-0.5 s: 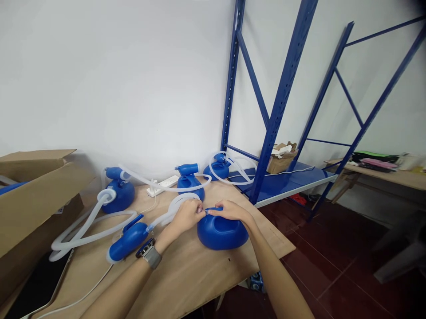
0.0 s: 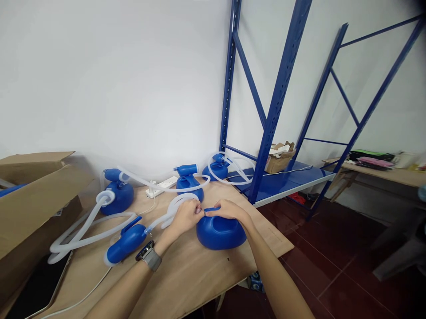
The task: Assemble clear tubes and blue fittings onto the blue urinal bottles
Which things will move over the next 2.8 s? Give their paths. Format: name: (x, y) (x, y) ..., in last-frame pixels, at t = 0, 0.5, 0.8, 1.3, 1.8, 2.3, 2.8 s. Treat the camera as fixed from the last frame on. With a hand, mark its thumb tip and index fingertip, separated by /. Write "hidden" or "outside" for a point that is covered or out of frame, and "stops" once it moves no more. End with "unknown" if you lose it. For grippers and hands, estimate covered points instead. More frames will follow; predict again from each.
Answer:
blue urinal bottle: (221, 230) (221, 230) (224, 230) (224, 229) (218, 242) (218, 244) (222, 250)
blue funnel fitting: (126, 244) (126, 244) (126, 244) (138, 229) (186, 229) (189, 233) (201, 241)
clear corrugated tube with cap: (174, 206) (175, 206) (183, 207) (184, 209) (188, 201) (195, 203) (200, 203)
left hand: (200, 211)/(197, 214) (200, 209)/(199, 212) (171, 222)/(172, 215) (137, 235)/(131, 219) (183, 235)/(180, 222) (183, 250)/(191, 227) (199, 253)/(195, 233)
right hand: (204, 214)/(219, 216) (204, 211)/(220, 215) (211, 204)/(221, 214) (216, 199)/(223, 209) (209, 207)/(210, 214) (212, 216)/(205, 213) (214, 217)/(204, 214)

